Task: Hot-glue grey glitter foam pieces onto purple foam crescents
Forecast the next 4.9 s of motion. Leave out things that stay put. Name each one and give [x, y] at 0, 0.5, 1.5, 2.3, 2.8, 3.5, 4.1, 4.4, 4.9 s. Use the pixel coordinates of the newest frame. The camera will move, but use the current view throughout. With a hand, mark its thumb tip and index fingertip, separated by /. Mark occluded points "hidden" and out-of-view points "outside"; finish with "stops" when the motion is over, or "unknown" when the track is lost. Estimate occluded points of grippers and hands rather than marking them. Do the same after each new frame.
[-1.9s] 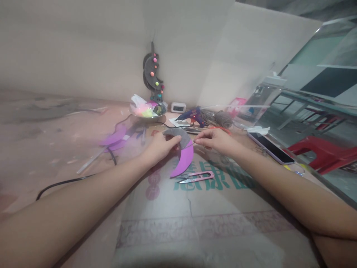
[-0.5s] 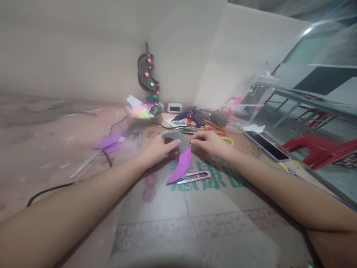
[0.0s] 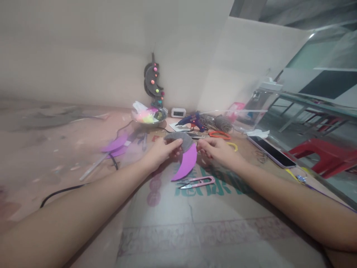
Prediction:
left hand: [184, 141]/[180, 149] [186, 143]/[177, 152] [187, 144]/[177, 154] [188, 146]/[177, 155] [185, 143]/[176, 152] [188, 147]/[180, 153] [188, 150]/[181, 155] [190, 152]/[182, 157] [191, 152]/[184, 156]
right hand: [198, 140]/[199, 151] [190, 149]/[194, 156] [194, 146]/[194, 148] [194, 148]/[194, 147] [195, 145]/[196, 153] [191, 150]/[192, 153] [196, 143]/[200, 155] [192, 147]/[194, 150] [193, 146]/[196, 151]

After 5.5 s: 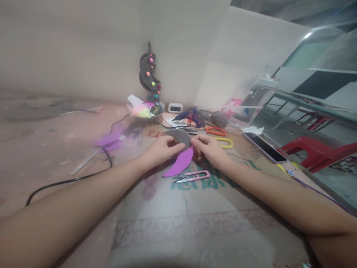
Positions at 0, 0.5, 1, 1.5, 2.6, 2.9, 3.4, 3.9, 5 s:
purple and grey foam crescent: [187, 149] [187, 148] [187, 148] [185, 145] [182, 142] stops
dark blue hot glue gun: [188, 115] [188, 115] [188, 115] [188, 115] [188, 115] [188, 115] [189, 115] [195, 109] [214, 139]
left hand: [185, 146]/[178, 151] [186, 144]/[177, 150] [185, 143]/[177, 150] [184, 141]/[175, 148] [180, 137]/[173, 145] stops
right hand: [191, 139]/[195, 148] [195, 135]/[195, 149] [193, 137]/[197, 150] [191, 139]/[188, 136] [195, 135]/[195, 132] [199, 153]/[202, 155] [197, 125]/[197, 117] [192, 117]/[195, 118] [211, 142]/[212, 152]

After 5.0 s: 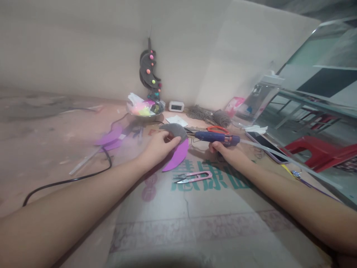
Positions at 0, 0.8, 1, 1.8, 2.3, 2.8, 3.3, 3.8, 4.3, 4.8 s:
dark blue hot glue gun: [216, 138] [215, 139] [215, 140] [215, 140] [215, 139] [229, 120] [193, 108] [190, 112] stops
right hand: [213, 142]/[214, 152] [210, 144]/[215, 152] [210, 144]/[215, 152] [209, 143]/[210, 147] [210, 142]/[216, 152] [226, 123]/[217, 137] [192, 112]/[193, 115] [194, 119]/[197, 120] [194, 142]/[192, 129] [194, 142]/[196, 143]

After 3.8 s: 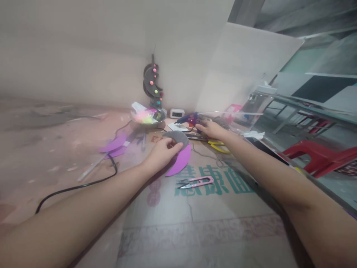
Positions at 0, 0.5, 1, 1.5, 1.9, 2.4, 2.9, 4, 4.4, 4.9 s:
purple and grey foam crescent: [185, 148] [186, 150] [187, 152] stops
left hand: [184, 143]/[176, 152] [184, 144]/[176, 151] [186, 146]/[177, 153] [187, 149]/[179, 156] stops
right hand: [195, 126]/[197, 126] [195, 148]/[193, 135] [196, 148]/[197, 149] [197, 145]/[197, 150] [196, 145]/[198, 150] [196, 145]/[196, 150] [197, 147]/[194, 141] [197, 146]/[198, 148] [201, 143]/[203, 144] [194, 151]/[194, 155]

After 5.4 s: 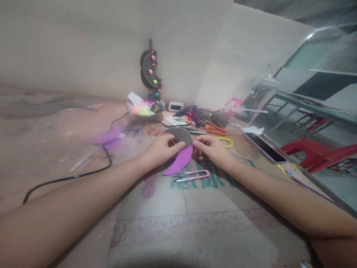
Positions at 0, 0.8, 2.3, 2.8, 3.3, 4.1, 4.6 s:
purple and grey foam crescent: [187, 147] [182, 141] stops
pink thread snips: [193, 176] [193, 176] [193, 176] [193, 176] [191, 177] [203, 141] [201, 136]
left hand: [186, 143]/[178, 150] [180, 135]/[172, 144] [178, 133]/[171, 142] stops
right hand: [192, 142]/[194, 148] [212, 125]/[208, 137] [196, 141]/[196, 145] [199, 139]/[200, 139] [196, 180]/[194, 178] [204, 140]/[201, 145] [204, 137]/[203, 145]

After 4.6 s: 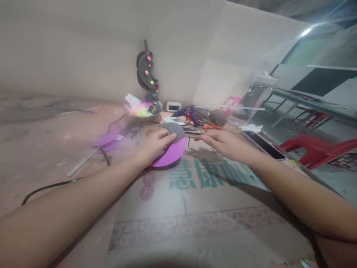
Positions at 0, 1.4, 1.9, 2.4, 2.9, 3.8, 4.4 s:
pink thread snips: [199, 136] [198, 135] [200, 137] [199, 134] [199, 134] [198, 135] [200, 148]
right hand: [201, 136]/[201, 145] [201, 138]/[195, 137] [202, 139]/[199, 143] [201, 138]/[195, 136] [201, 138]/[196, 135] [202, 139]/[196, 139] [203, 145]/[200, 151]

